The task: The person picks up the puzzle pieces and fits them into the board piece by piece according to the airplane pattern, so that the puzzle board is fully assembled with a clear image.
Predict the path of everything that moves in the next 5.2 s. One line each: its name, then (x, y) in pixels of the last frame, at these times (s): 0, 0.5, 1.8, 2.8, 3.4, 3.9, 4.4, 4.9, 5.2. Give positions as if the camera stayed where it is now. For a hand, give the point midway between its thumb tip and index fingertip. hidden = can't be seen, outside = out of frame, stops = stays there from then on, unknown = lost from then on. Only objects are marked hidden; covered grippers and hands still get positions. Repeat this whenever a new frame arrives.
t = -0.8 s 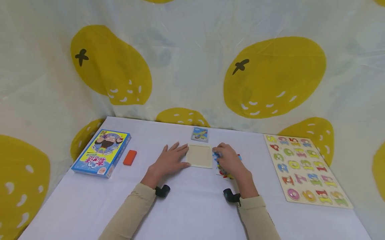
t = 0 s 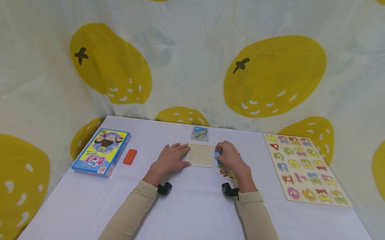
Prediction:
blue sky corner puzzle piece: (217, 154) (217, 155) (195, 150) (192, 147) stops
right hand: (220, 157) (220, 154) (201, 147) (198, 148) (205, 149) (227, 152) (234, 155) (234, 155) (232, 152)

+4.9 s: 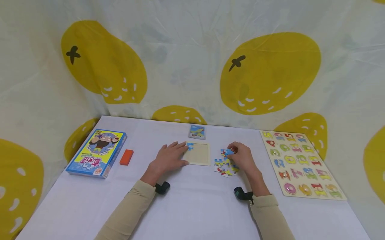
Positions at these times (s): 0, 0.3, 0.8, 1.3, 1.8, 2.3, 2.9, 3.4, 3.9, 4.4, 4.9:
blue sky edge puzzle piece: (229, 152) (226, 149) (211, 147) (198, 145) stops
right hand: (231, 153) (229, 150) (217, 145) (205, 142) (203, 144) (203, 145) (205, 147) (206, 147) (215, 149) (226, 153) (227, 152)

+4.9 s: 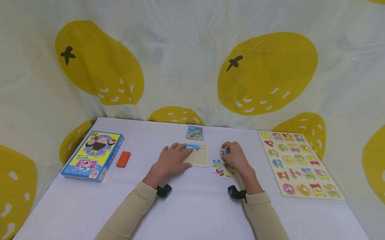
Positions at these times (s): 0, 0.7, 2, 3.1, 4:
blue and red corner puzzle piece: (223, 153) (223, 152) (204, 148) stops
right hand: (226, 153) (225, 152) (209, 145) (207, 145) (206, 149)

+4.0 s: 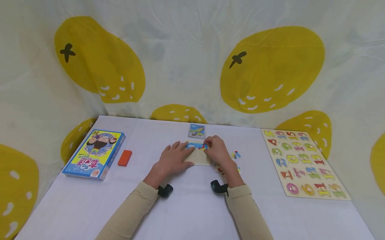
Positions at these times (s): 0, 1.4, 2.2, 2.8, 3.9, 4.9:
blue and yellow edge puzzle piece: (219, 161) (219, 161) (220, 161) (213, 160) (193, 152) (190, 152)
right hand: (208, 148) (216, 149) (224, 163) (219, 159) (200, 152) (196, 154)

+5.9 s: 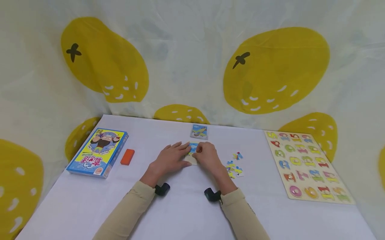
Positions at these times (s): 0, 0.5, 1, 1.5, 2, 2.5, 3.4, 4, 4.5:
yellow airplane body puzzle piece: (231, 164) (231, 164) (231, 164) (231, 164) (231, 164) (230, 164) (230, 161) (223, 157) (215, 153)
right hand: (198, 155) (198, 154) (204, 154) (218, 153) (232, 155) (232, 166) (236, 160) (228, 154) (219, 150)

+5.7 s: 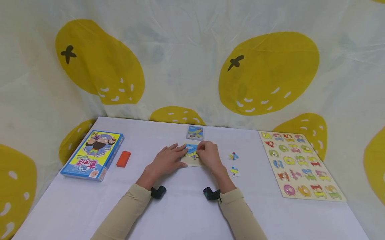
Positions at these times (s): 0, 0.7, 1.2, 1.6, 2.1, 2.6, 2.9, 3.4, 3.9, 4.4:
right hand: (200, 151) (202, 152) (203, 152) (203, 152) (205, 152) (214, 149) (223, 147) (237, 151) (237, 157) (238, 155)

